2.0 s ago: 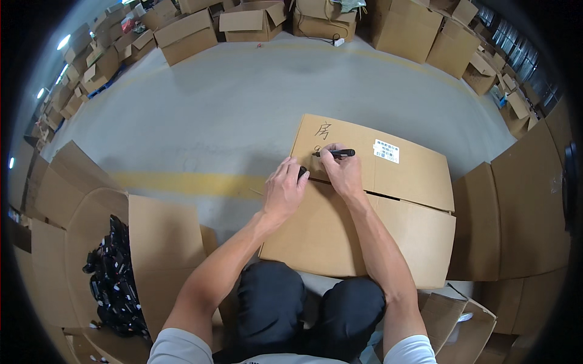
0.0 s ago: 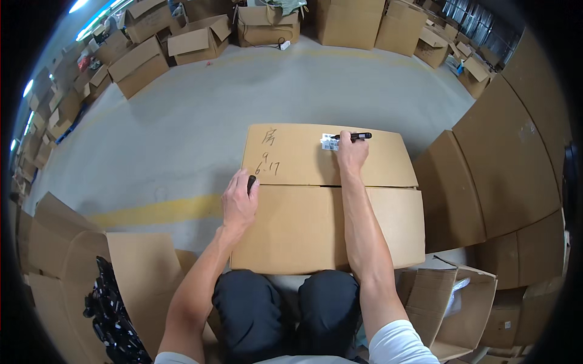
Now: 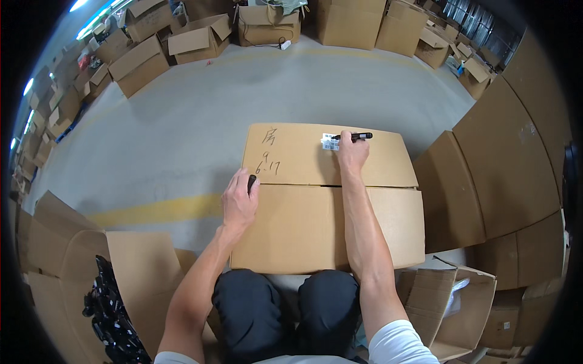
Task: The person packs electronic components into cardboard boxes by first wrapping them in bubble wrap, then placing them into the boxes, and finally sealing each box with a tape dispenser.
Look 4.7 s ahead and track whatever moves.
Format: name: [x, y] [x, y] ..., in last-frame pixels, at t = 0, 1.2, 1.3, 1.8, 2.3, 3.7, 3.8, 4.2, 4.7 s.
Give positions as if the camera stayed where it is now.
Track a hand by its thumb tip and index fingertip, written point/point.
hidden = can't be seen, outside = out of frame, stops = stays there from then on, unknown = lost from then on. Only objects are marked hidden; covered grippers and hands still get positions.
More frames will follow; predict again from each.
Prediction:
black marker pen: [353, 136] [325, 144] [308, 150] [298, 152] [286, 157] [284, 160] [290, 157] [288, 155] [285, 194]
black marker cap: [251, 182] [264, 179] [260, 179] [256, 177] [250, 175] [262, 171] [269, 169] [265, 168] hidden
left hand: [256, 181]/[248, 169] [266, 182]/[264, 174] [265, 182]/[263, 175] [261, 179]/[258, 169] [245, 170]/[243, 170] [258, 169]/[260, 176] [263, 168]/[264, 175] [259, 166]/[264, 173] [263, 166]/[273, 182]
right hand: [347, 132]/[345, 141] [320, 140]/[317, 146] [304, 146]/[301, 152] [293, 150]/[290, 157] [280, 156]/[281, 163] [273, 159]/[271, 169] [276, 156]/[274, 167] [302, 157]/[295, 160] [289, 209]/[301, 204]

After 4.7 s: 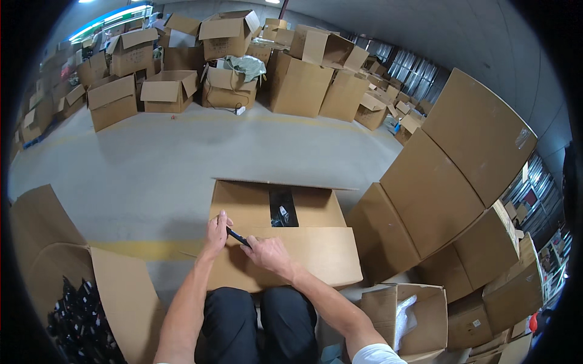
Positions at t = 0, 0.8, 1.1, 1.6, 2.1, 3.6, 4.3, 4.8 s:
black marker pen: [239, 238] [337, 303] outside stops
blue and orange tape dispenser: hidden outside outside outside [367, 361] [292, 208] [294, 191] [282, 189]
left hand: [224, 212]/[230, 226] [217, 209]/[221, 215] [213, 207]/[214, 208] [223, 220]/[217, 219] [253, 233]/[247, 229] [275, 187]/[280, 194] [280, 184]/[280, 188] [261, 174]/[260, 172]
right hand: [245, 245]/[254, 242] [326, 318]/[323, 316] outside outside outside [295, 220]/[291, 230] [297, 215]/[290, 223] [293, 186]/[289, 201]

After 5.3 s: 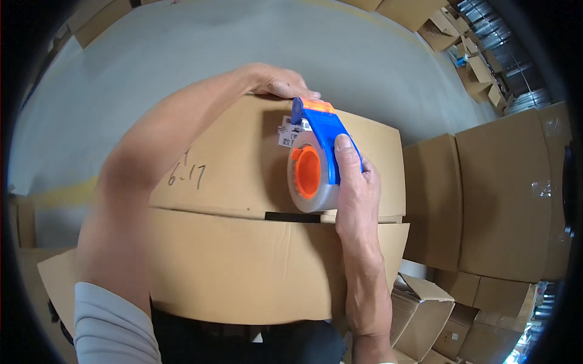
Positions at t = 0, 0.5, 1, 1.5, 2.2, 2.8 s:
blue and orange tape dispenser: [321, 153] [304, 148] [309, 361] outside [304, 331] outside
cardboard box with white label and handwriting: [278, 217] [289, 213] [298, 231] [289, 232] [283, 245] [208, 343]
left hand: [315, 93]/[297, 106] [256, 224]/[249, 178] [264, 296]/[269, 237] [264, 292]/[289, 253] [289, 306]/[304, 286] outside
right hand: [343, 136]/[324, 152] [309, 133]/[298, 153] outside/[305, 358] outside [312, 326]/[307, 323] outside

